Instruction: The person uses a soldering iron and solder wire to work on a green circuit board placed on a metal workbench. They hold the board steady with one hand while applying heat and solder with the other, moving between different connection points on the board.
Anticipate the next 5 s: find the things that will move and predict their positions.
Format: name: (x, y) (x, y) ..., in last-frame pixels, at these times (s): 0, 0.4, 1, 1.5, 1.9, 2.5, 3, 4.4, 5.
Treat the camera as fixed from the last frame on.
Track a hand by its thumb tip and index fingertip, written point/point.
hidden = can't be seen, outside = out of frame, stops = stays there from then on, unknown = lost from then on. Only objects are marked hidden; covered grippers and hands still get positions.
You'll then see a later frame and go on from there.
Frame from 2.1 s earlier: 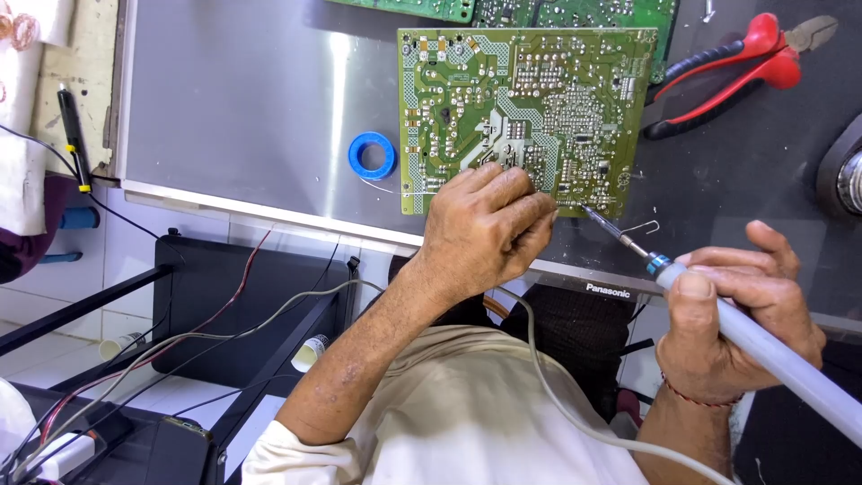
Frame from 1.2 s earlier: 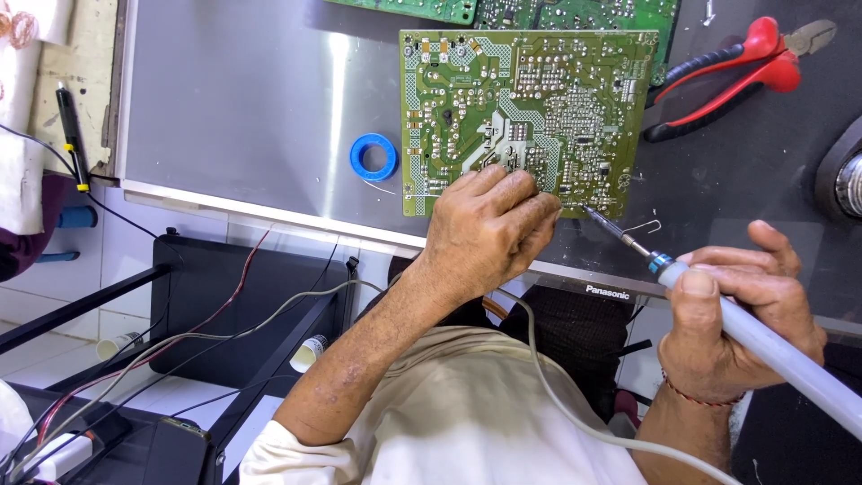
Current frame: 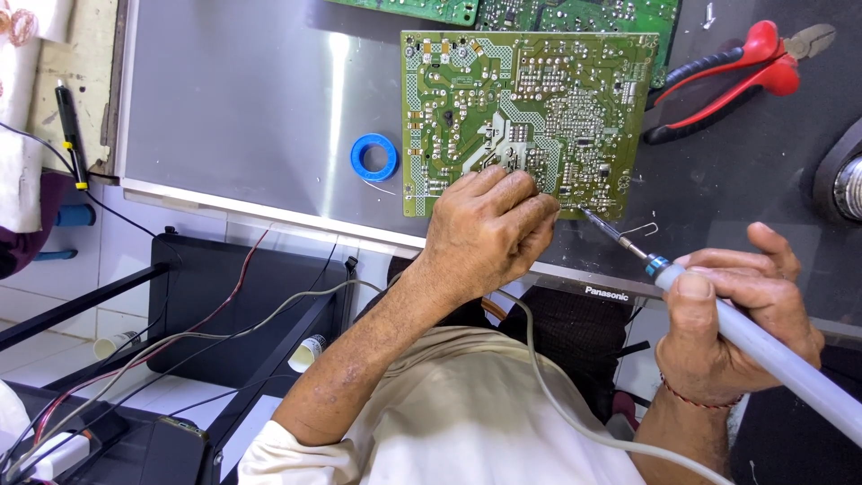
soldering iron with pale blue handle: (721, 315) (722, 314) (722, 315) (745, 320) (759, 329) (735, 299) (731, 299) (725, 302) (727, 306)
left hand: (551, 207)/(551, 207) (553, 208)/(553, 208) (555, 209)/(555, 206) (554, 207)/(555, 202) (564, 197)/(558, 193) (560, 194)/(553, 195) stops
right hand: (696, 268)/(704, 288) (700, 270)/(708, 289) (702, 271)/(708, 289) (736, 288)/(750, 297) (755, 295)/(762, 306) (721, 258)/(730, 277) (716, 255)/(723, 277) (703, 257)/(711, 275) (708, 263)/(719, 285)

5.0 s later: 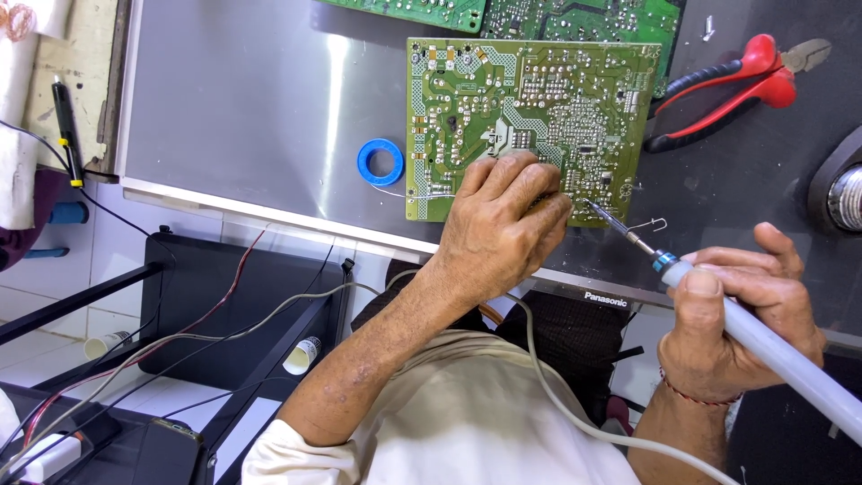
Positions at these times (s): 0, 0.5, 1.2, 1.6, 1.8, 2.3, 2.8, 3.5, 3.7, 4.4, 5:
right hand: (708, 270)/(719, 292) (705, 270)/(716, 292) (707, 272)/(717, 294) (702, 269)/(712, 290) (702, 270)/(714, 291) (707, 270)/(715, 292) (704, 274)/(714, 294) (697, 272)/(705, 289) (695, 268)/(702, 286) (687, 269)/(697, 287) (688, 270)/(694, 287)

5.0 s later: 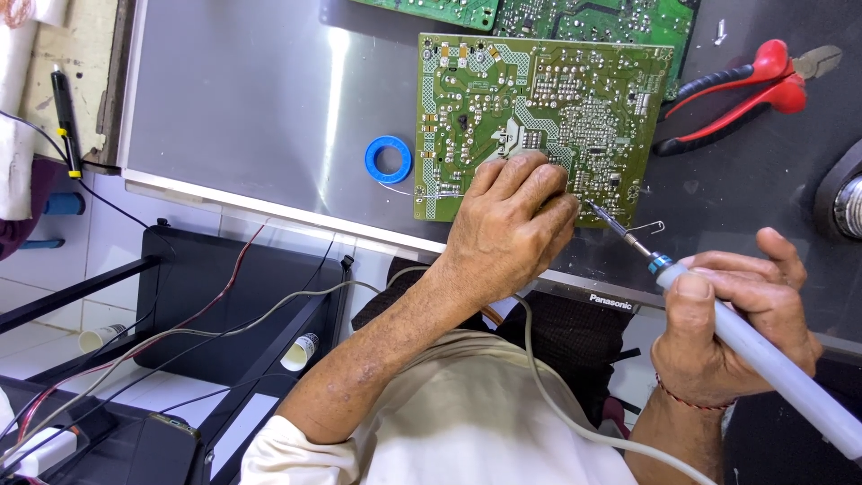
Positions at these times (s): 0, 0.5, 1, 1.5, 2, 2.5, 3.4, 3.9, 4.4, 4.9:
soldering iron with pale blue handle: (721, 323) (721, 325) (721, 324) (723, 324) (721, 326) (731, 331) (764, 358) (746, 364) (744, 359) (734, 352)
blue spool of solder wire: (389, 160) (389, 160) (389, 160) (389, 160) (389, 160) (389, 160) (391, 168) (393, 171) (391, 175) (394, 179)
left hand: (575, 202)/(563, 206) (574, 199)/(565, 206) (574, 201)/(565, 204) (574, 199)/(565, 206) (575, 197)/(562, 209) (575, 202)/(566, 205) (583, 218)/(581, 210) (571, 255)/(580, 213) (533, 244)/(573, 230) (575, 244)/(569, 231)
right hand: (698, 274)/(702, 291) (697, 273)/(702, 291) (698, 272)/(703, 289) (699, 273)/(705, 291) (698, 277)/(705, 294) (715, 281)/(725, 304) (749, 312)/(758, 331) (733, 321)/(744, 335) (731, 321)/(741, 330) (714, 312)/(729, 322)

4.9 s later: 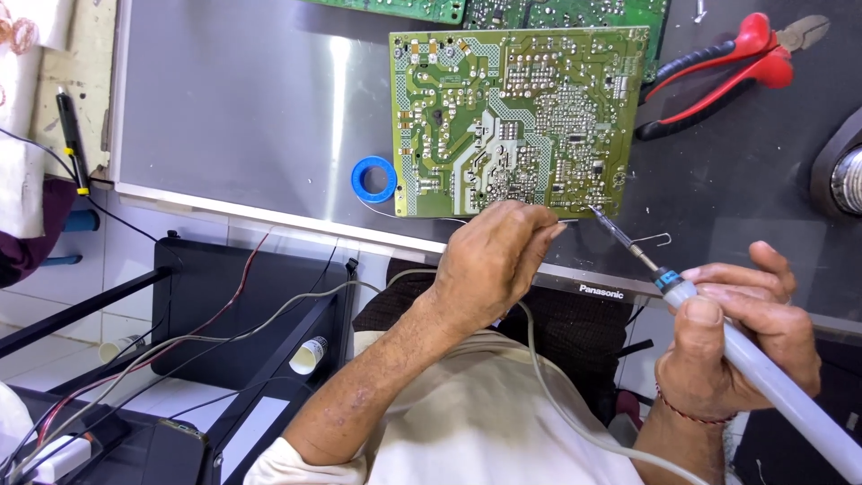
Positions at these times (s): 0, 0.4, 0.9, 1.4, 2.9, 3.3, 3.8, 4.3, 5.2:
soldering iron with pale blue handle: (723, 338) (727, 330) (724, 326) (717, 322) (728, 311) (710, 323) (712, 320) (712, 322) (721, 306)
left hand: (558, 235)/(551, 223) (562, 218)/(556, 211) (563, 208)/(554, 208) (568, 207)/(560, 205) (566, 207)/(559, 205) (566, 206)/(559, 206) (568, 203)/(561, 206) (566, 202)/(561, 210) (559, 208)/(557, 208)
right hand: (701, 298)/(718, 307) (716, 293)/(729, 307) (710, 287)/(724, 301) (693, 279)/(707, 296) (710, 271)/(720, 288) (674, 269)/(688, 292) (675, 267)/(689, 289) (677, 267)/(689, 287) (700, 258)/(712, 282)

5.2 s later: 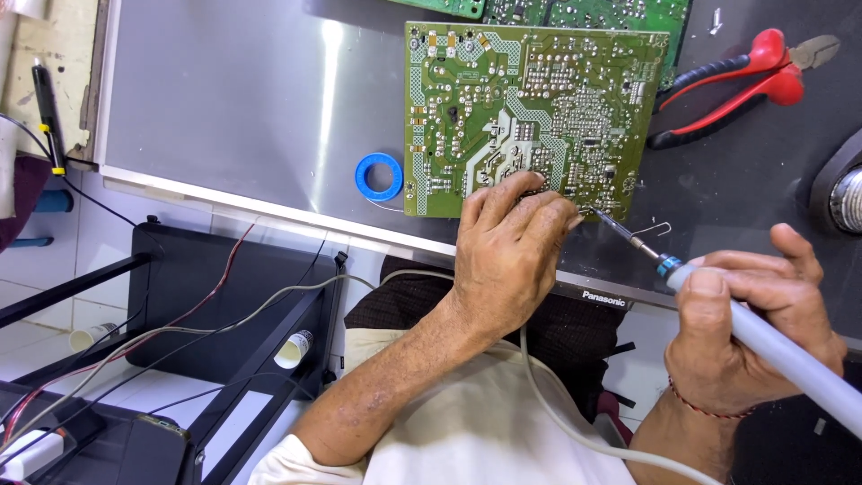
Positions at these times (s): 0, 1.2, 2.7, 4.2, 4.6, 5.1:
soldering iron with pale blue handle: (731, 318) (732, 323) (731, 328) (749, 353) (733, 349) (731, 346)
left hand: (573, 213)/(571, 213) (560, 225)/(566, 209) (578, 219)/(564, 222) stops
right hand: (714, 270)/(723, 293) (709, 270)/(713, 296) (701, 272)/(710, 295) (731, 308)/(741, 327) (705, 294)/(710, 312) (699, 293)/(704, 307)

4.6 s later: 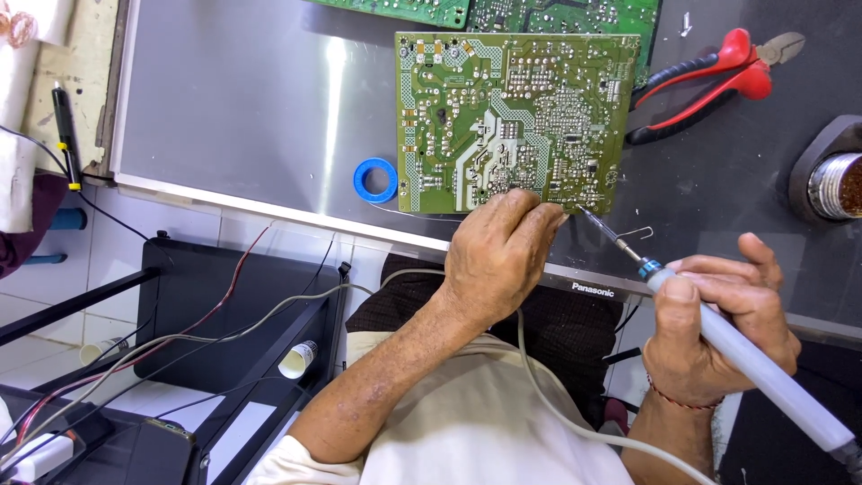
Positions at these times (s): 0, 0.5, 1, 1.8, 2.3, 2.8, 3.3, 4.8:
soldering iron with pale blue handle: (713, 327) (710, 324) (708, 326) (706, 330) (707, 330) (755, 326) (750, 316) hidden
blue spool of solder wire: (376, 181) (376, 181) (376, 181) (376, 181) (376, 181) (375, 182) (380, 189) (264, 60)
left hand: (563, 214)/(551, 211) (563, 212)/(551, 208) (563, 212)/(550, 211) (563, 212)/(553, 208) (561, 213)/(552, 204) (536, 251)/(522, 238) (450, 277)/(434, 261) (328, 112)/(299, 86)
right hand: (684, 276)/(690, 294) (678, 275)/(685, 290) (678, 275)/(685, 292) (675, 276)/(682, 297) (675, 277)/(683, 294) (740, 296)/(749, 301) (728, 280)/(739, 279) unknown

